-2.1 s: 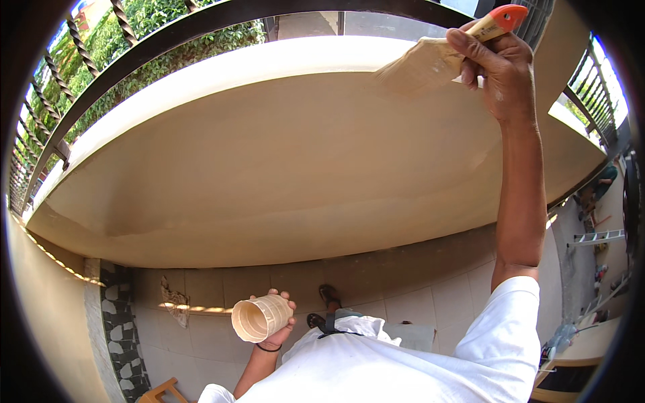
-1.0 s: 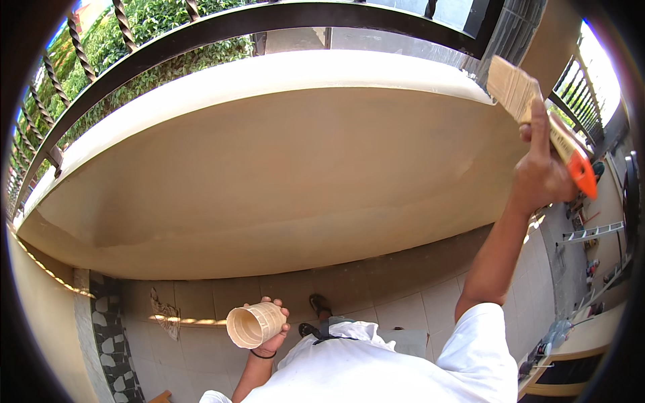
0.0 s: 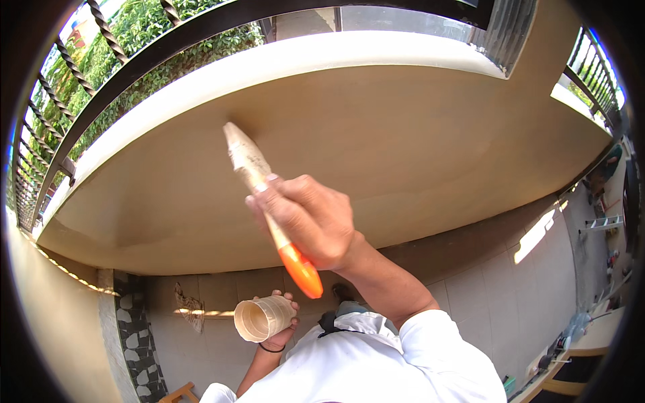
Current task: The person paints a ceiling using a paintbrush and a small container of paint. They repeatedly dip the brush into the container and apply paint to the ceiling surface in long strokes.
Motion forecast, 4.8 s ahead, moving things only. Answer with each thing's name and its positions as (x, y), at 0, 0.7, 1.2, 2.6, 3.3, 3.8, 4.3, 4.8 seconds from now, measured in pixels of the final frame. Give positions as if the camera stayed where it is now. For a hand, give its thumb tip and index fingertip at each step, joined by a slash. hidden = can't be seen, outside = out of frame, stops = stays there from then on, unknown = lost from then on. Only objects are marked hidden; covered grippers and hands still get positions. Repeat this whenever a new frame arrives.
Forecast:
paintbrush with orange-tipped wooden handle: (266, 196) (193, 187) (147, 197) (283, 285) (260, 297) (223, 319) (240, 361) (250, 400)
small beige plastic paint cup: (263, 317) (220, 321) (186, 315) (196, 339) (190, 328) (179, 330) (175, 353) (180, 353)
left hand: (253, 299)/(274, 292) (211, 301)/(228, 298) (180, 297)/(194, 297) (187, 324)/(198, 320) (180, 309)/(187, 309) (168, 315)/(175, 314) (165, 345)/(183, 344) (170, 343)/(191, 348)
right hand: (269, 195)/(274, 184) (189, 182)/(184, 181) (146, 192)/(142, 196) (297, 275)/(290, 282) (273, 305)/(262, 296) (230, 320)/(218, 312) (257, 371)/(246, 367) outside

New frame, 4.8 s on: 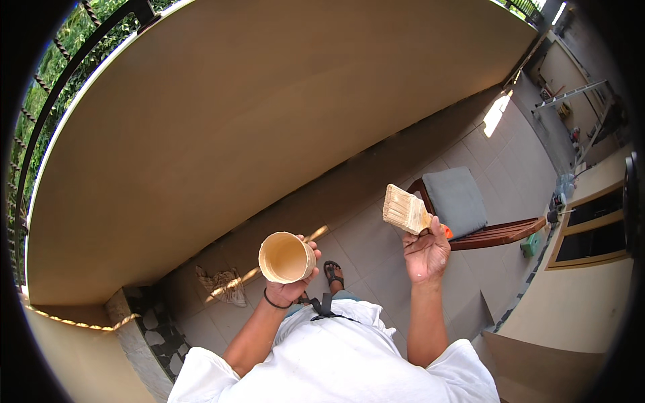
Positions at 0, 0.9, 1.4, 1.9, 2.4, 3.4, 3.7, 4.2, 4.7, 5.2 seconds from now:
paintbrush with orange-tipped wooden handle: (417, 217) (293, 297) (278, 292) (294, 285) (322, 269) (421, 213) (442, 196) (445, 156) (440, 131) (434, 73)
small beige plastic paint cup: (287, 258) (292, 275) (283, 279) (287, 275) (303, 262) (368, 223) (384, 206) (399, 157) (388, 126) (379, 125)
left hand: (270, 249)/(300, 237) (259, 253)/(282, 252) (252, 256)/(273, 254) (256, 253)/(277, 252) (273, 238)/(293, 238) (340, 200)/(360, 202) (360, 185)/(378, 187) (379, 138)/(396, 143) (379, 113)/(394, 116) (362, 113)/(383, 113)
right hand: (440, 217)/(431, 215) (284, 300)/(288, 295) (272, 294)/(273, 290) (287, 284)/(291, 279) (311, 272)/(313, 268) (414, 216)/(417, 209) (451, 201)/(450, 194) (460, 160)/(459, 160) (458, 139)/(451, 135) (431, 77)/(435, 72)

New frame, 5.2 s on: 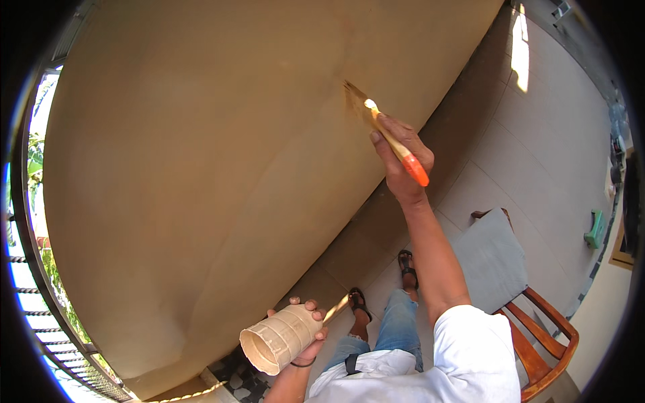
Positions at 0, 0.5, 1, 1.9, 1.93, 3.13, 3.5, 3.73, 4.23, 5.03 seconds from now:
paintbrush with orange-tipped wooden handle: (381, 125) (361, 130) (348, 91) (337, 90) (322, 111) (375, 106) (272, 237) (309, 168) (269, 230) (307, 100)
small beige plastic paint cup: (281, 339) (279, 342) (280, 342) (282, 344) (282, 343) (273, 351) (276, 349) stops
left hand: (267, 310)/(291, 302) (262, 314)/(290, 301) (263, 313)/(292, 302) (266, 315)/(294, 305) (267, 315)/(295, 305) (261, 326)/(284, 320) (266, 321)/(291, 314) stops
right hand: (377, 140)/(382, 123) (343, 139)/(342, 134) (336, 116)/(334, 108) (333, 106)/(330, 100) (320, 123)/(317, 117) (361, 120)/(357, 116) (274, 242)/(272, 237) (309, 178)/(307, 176) (273, 230)/(270, 228) (299, 116)/(295, 112)

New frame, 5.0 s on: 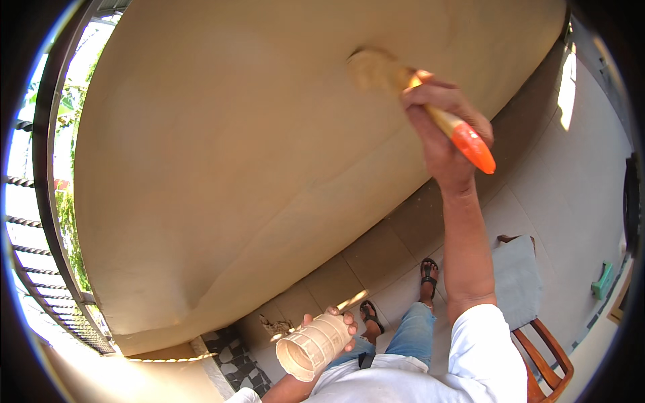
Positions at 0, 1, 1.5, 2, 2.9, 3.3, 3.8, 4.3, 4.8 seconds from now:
paintbrush with orange-tipped wooden handle: (421, 101) (404, 164) (385, 181) (296, 263) (286, 267) (374, 162) (275, 250) (394, 175) (374, 251)
small beige plastic paint cup: (312, 346) (318, 338) (320, 338) (285, 359) (283, 374) (289, 374) (285, 375) (283, 379) (288, 367)
left hand: (303, 316)/(332, 312) (308, 307)/(338, 305) (311, 308)/(340, 307) (278, 331)/(302, 332) (275, 350)/(299, 347) (281, 350)/(304, 348) (276, 352)/(299, 350) (274, 357)/(294, 354) (280, 344)/(302, 342)
right hand: (406, 114)/(407, 109) (406, 155)/(409, 154) (390, 177)/(391, 181) (305, 260)/(301, 263) (291, 270)/(285, 272) (373, 172)/(371, 170) (278, 258)/(273, 258) (372, 177)/(374, 176) (386, 253)/(380, 248)

